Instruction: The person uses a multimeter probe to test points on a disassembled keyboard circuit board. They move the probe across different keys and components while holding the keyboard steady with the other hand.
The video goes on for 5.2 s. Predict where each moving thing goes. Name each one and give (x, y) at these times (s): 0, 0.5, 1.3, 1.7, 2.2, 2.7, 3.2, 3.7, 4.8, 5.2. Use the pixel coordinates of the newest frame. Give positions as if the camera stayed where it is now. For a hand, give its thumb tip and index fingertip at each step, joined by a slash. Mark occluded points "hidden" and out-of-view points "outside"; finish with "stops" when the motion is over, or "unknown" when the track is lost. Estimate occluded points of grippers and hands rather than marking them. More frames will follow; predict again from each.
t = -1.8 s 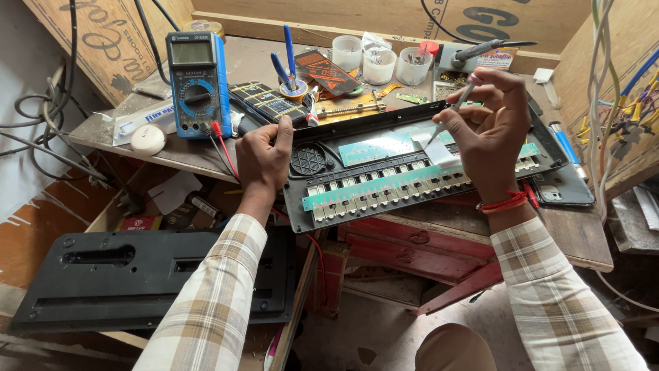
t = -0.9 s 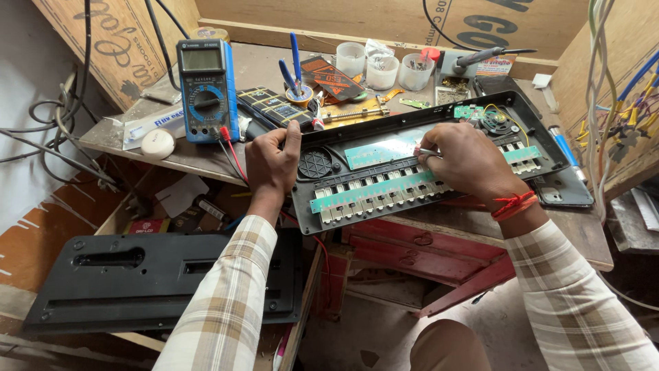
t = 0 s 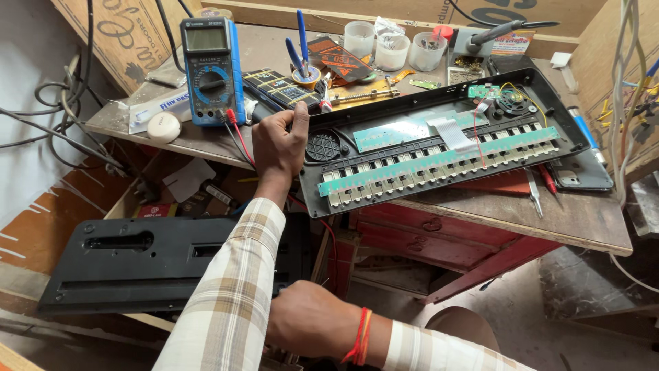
slim silver screwdriver with pink cap: (323, 283) (335, 185) (420, 109) (415, 112) (413, 112) (414, 113) (425, 113) (419, 114) stops
right hand: (268, 333)/(275, 328) (348, 198)/(339, 187) (414, 106)/(441, 72) (408, 114)/(429, 79) (404, 118)/(424, 82) (410, 118)/(425, 84) (427, 95)/(449, 80) (426, 101)/(441, 79) (422, 116)/(436, 90) (427, 113)/(437, 91)

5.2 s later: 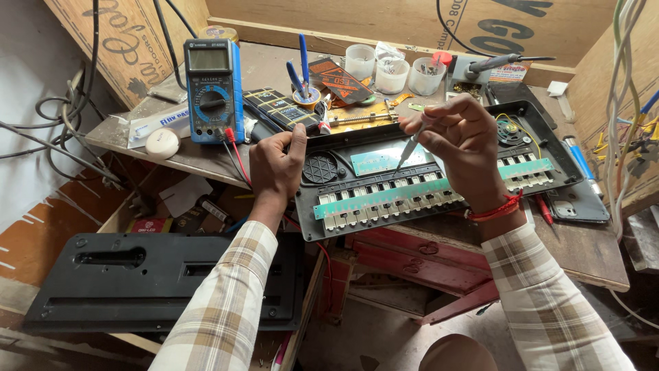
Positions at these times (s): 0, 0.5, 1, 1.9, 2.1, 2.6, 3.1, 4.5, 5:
slim silver screwdriver with pink cap: (413, 142) (417, 142) (419, 139) (400, 154) (396, 155) (391, 155) (362, 156) (358, 158) (354, 157)
left hand: (301, 123)/(298, 155) (302, 122)/(298, 154) (302, 123)/(298, 155) (302, 123)/(298, 155) (301, 123)/(300, 153) (303, 123)/(300, 152) (303, 123)/(302, 153) (310, 121)/(313, 147) (310, 121)/(312, 147)
right hand: (424, 139)/(434, 118) (428, 130)/(438, 118) (422, 126)/(443, 107) (412, 144)/(438, 132) (406, 144)/(433, 136) (403, 145)/(424, 131) (356, 149)/(366, 132) (356, 157)/(376, 136) (345, 154)/(366, 137)

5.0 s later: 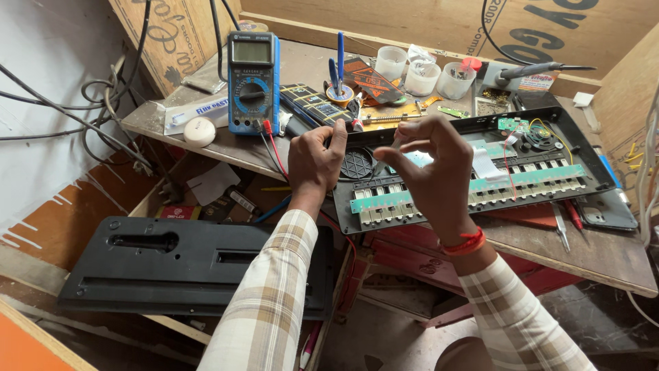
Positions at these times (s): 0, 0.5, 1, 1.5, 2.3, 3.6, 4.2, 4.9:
slim silver screwdriver with pink cap: (388, 155) (381, 157) (377, 161) (376, 161) (368, 163) (545, 158) (552, 166) (519, 154)
opened black toy keyboard: (471, 174) (470, 174) (471, 175) (472, 174) (471, 174) (464, 175) (457, 178) (457, 175)
left hand: (342, 118)/(339, 144) (342, 118)/(338, 146) (341, 118)/(338, 146) (341, 118)/(338, 146) (342, 118)/(339, 144) (338, 118)/(332, 147) stops
right hand: (379, 151)/(402, 136) (383, 139)/(395, 135) (382, 148)/(396, 144) (381, 148)/(395, 143) (366, 149)/(377, 142) (573, 136)/(598, 127) (585, 139)/(604, 140) (545, 141)/(571, 149)

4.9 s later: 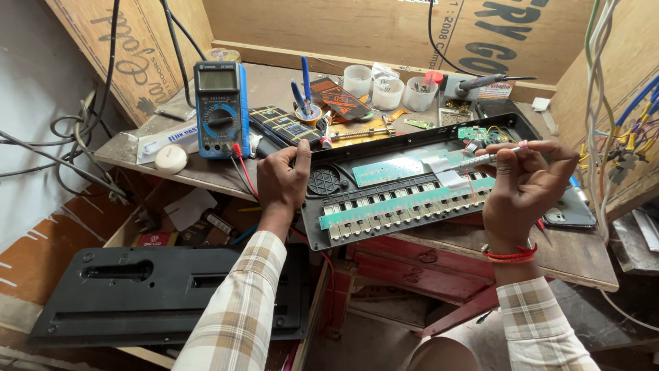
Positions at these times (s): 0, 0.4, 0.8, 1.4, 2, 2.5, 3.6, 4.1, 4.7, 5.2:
slim silver screwdriver with pink cap: (482, 160) (405, 155) (362, 179) (357, 185) (557, 131) (509, 129) (480, 137) (472, 136) (478, 133) (481, 140)
small green circuit board: (473, 133) (473, 133) (473, 133) (473, 133) (473, 133) (473, 133) (473, 133) (473, 133) (473, 133) (455, 134)
left hand: (305, 137)/(303, 166) (301, 136)/(308, 153) (305, 137)/(306, 168) (304, 136)/(307, 160) (300, 139)/(297, 166) (298, 140)/(294, 166) (302, 141)/(299, 166) (303, 139)/(304, 155) (301, 136)/(309, 155) (301, 136)/(310, 155)
right hand: (505, 146)/(528, 152) (413, 148)/(412, 142) (365, 185)/(352, 168) (359, 200)/(357, 174) (541, 132)/(556, 125) (499, 124)/(499, 115) (471, 144)/(472, 124) (473, 142)/(471, 125) (481, 135)/(474, 135) (497, 145)/(465, 138)

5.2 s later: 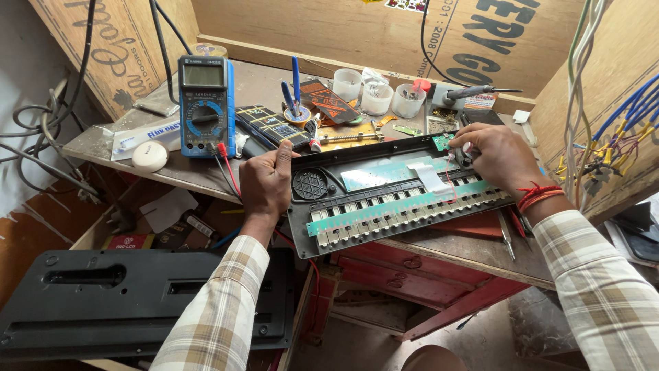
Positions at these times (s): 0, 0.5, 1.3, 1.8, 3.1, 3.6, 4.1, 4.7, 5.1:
slim silver screwdriver with pink cap: (465, 148) (459, 136) (463, 139) (461, 135) (469, 133) (481, 133) (472, 138) (460, 142) (459, 142)
small green circuit board: (444, 142) (446, 139) (448, 138) (449, 138) (451, 136) (461, 129) (453, 136) (445, 140) (445, 139)
right hand: (480, 154)/(450, 146) (457, 141)/(445, 121) (460, 145)/(454, 138) (460, 146)/(446, 128) (447, 145)/(466, 136) (461, 140)/(475, 137) (449, 150)/(467, 142) (440, 153)/(456, 138) (436, 152)/(455, 134)

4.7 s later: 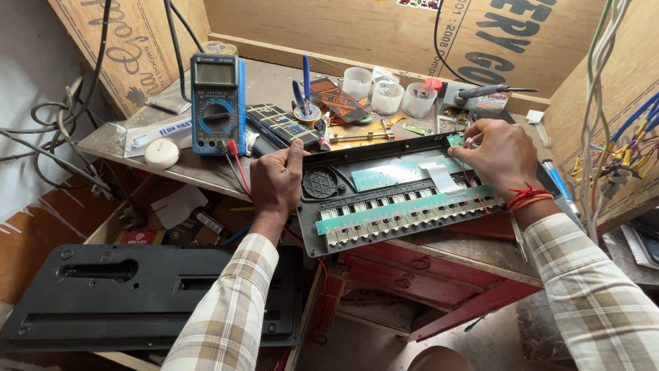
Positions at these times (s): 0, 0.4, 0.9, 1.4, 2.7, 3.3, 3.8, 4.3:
right hand: (450, 153)/(467, 138) (447, 152)/(466, 134) (454, 146)/(463, 124) (455, 145)/(461, 131) (467, 150)/(460, 138) (473, 144)/(455, 130) (477, 144)/(453, 130) (469, 146)/(455, 130)

